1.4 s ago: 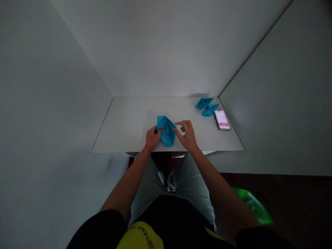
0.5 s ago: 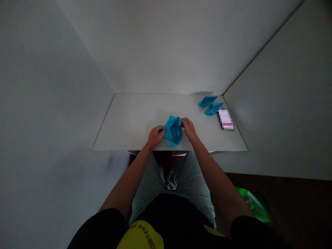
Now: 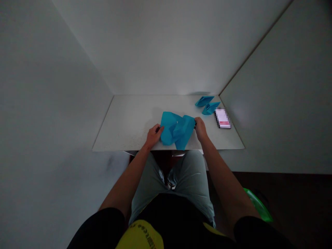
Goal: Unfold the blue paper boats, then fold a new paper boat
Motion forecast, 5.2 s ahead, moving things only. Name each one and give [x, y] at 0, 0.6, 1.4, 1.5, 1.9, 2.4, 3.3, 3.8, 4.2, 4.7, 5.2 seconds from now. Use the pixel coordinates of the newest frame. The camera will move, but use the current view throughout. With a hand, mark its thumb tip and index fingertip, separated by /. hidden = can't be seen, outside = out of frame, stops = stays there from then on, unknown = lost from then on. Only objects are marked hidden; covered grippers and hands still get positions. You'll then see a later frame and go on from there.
blue paper boat / sheet: [177, 129] [175, 129] [167, 130] [167, 132] [150, 127] [126, 125] [124, 126] stops
blue paper boat / sheet: [210, 109] [210, 109] [210, 109] [210, 109] [210, 109] [210, 109] [171, 128] [173, 132] [171, 136] [169, 134] [175, 133]
left hand: [163, 127]/[161, 131] [157, 125]/[154, 128] [144, 124]/[142, 117] [154, 125]/[150, 120] [156, 128]/[148, 122] [134, 127]/[128, 119] [167, 130]/[168, 122] [170, 137]/[169, 128] [167, 128]/[166, 129] [163, 127]/[164, 129] [173, 125]/[172, 128]
right hand: [195, 117]/[195, 122] [197, 117]/[197, 121] [191, 124]/[192, 126] [188, 128]/[189, 129] [187, 126]/[190, 130] [193, 123]/[194, 119] [171, 147]/[167, 143] [177, 132]/[177, 130] [173, 141]/[170, 132] [174, 136]/[171, 132] [173, 138]/[175, 131]

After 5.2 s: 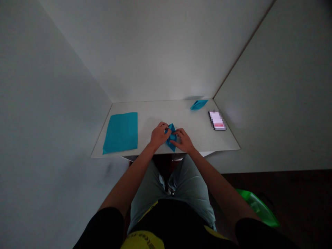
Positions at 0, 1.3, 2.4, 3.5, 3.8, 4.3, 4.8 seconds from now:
blue paper boat / sheet: [172, 137] [173, 136] [174, 137] [169, 131] [170, 135] stops
left hand: [169, 129]/[169, 131] [167, 129]/[171, 131] [161, 126]/[161, 133] [174, 138]/[170, 129] [171, 144]/[171, 132] [158, 123]/[155, 117] [158, 122]/[155, 121]
right hand: [170, 141]/[172, 134] [176, 135]/[177, 132] [191, 124]/[192, 129] [192, 138]/[194, 137] [179, 140]/[177, 134] [176, 143]/[175, 135] [176, 143]/[175, 135]

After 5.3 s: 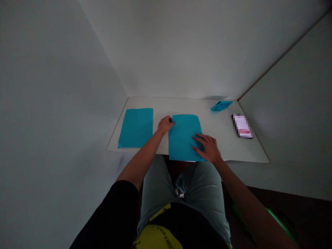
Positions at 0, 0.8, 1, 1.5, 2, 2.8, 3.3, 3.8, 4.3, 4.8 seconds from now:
blue paper boat / sheet: [186, 137] [144, 129] [143, 129] stops
blue paper boat / sheet: [221, 106] [221, 106] [221, 106] [221, 106] [221, 106] [179, 132] [181, 133] [183, 140] [180, 145] [179, 146]
left hand: [174, 123]/[172, 121] [135, 113]/[134, 112] [139, 115]/[135, 109] [148, 119]/[140, 114] [179, 143]/[174, 132] [176, 132]/[176, 125] [179, 133]/[177, 129] [184, 138]/[181, 134] stops
right hand: [194, 146]/[193, 138] [195, 146]/[197, 135] [196, 146]/[197, 135] [195, 146]/[195, 137] [203, 123]/[205, 119] [183, 151]/[178, 145] [188, 139]/[185, 134] [186, 137]/[187, 138] [185, 143]/[184, 140] [184, 145]/[183, 139]

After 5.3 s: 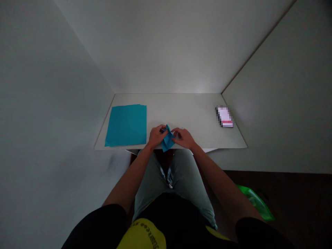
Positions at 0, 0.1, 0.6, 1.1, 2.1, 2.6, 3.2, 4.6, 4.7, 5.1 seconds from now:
blue paper boat / sheet: [168, 139] [168, 139] [169, 135] [174, 132] [172, 132] [177, 132] [177, 130] stops
left hand: [168, 130]/[168, 129] [168, 130]/[168, 130] [160, 123]/[161, 126] [171, 131]/[168, 126] [166, 127]/[164, 130] [162, 123]/[160, 127] [163, 114]/[160, 114] [173, 145]/[172, 132] [173, 138]/[172, 128] [174, 119]/[169, 109]
right hand: [171, 139]/[171, 133] [172, 138]/[172, 134] [175, 132]/[175, 129] [179, 130]/[180, 125] [174, 124]/[176, 126] [194, 120]/[196, 124] [203, 121]/[204, 125] [177, 116]/[183, 109] stops

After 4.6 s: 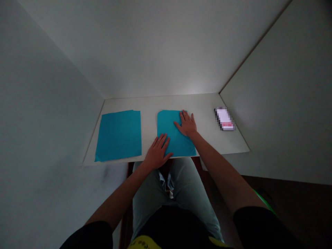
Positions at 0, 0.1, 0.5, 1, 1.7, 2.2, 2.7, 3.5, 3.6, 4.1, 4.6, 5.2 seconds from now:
blue paper boat / sheet: [175, 133] [176, 133] [175, 133] [175, 132] [170, 133] [129, 134] [128, 133] [131, 133] [132, 136] [171, 130] [171, 135] [172, 137]
left hand: [172, 153]/[169, 139] [171, 146]/[170, 135] [171, 124]/[165, 113] [171, 124]/[162, 112] [157, 118]/[155, 118] [117, 121]/[107, 116] [132, 137]/[125, 126] [126, 134]/[127, 131] [127, 131]/[128, 131] [162, 122]/[161, 119] [173, 138]/[170, 126] [176, 142]/[171, 127]
right hand: [174, 121]/[180, 112] [174, 121]/[181, 112] [175, 121]/[182, 112] [184, 134]/[188, 122] [188, 137]/[191, 126] stops

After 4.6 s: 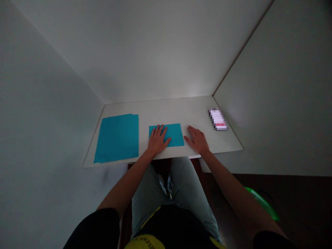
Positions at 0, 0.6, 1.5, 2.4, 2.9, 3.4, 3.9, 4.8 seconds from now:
blue paper boat / sheet: [167, 136] [169, 138] [164, 139] [168, 144] [170, 147] [169, 146] [170, 146] [171, 150]
left hand: [170, 139]/[167, 128] [172, 142]/[167, 128] [157, 133]/[151, 127] [168, 158]/[166, 142] [166, 159]/[167, 146] [164, 154]/[166, 148] [161, 148]/[160, 140] [159, 158]/[161, 155]
right hand: [185, 136]/[187, 128] [176, 129]/[178, 125] [173, 139]/[170, 133] [173, 151]/[171, 141] [177, 157]/[174, 146] [177, 155]/[174, 147] [180, 146]/[178, 138] [186, 156]/[182, 153]

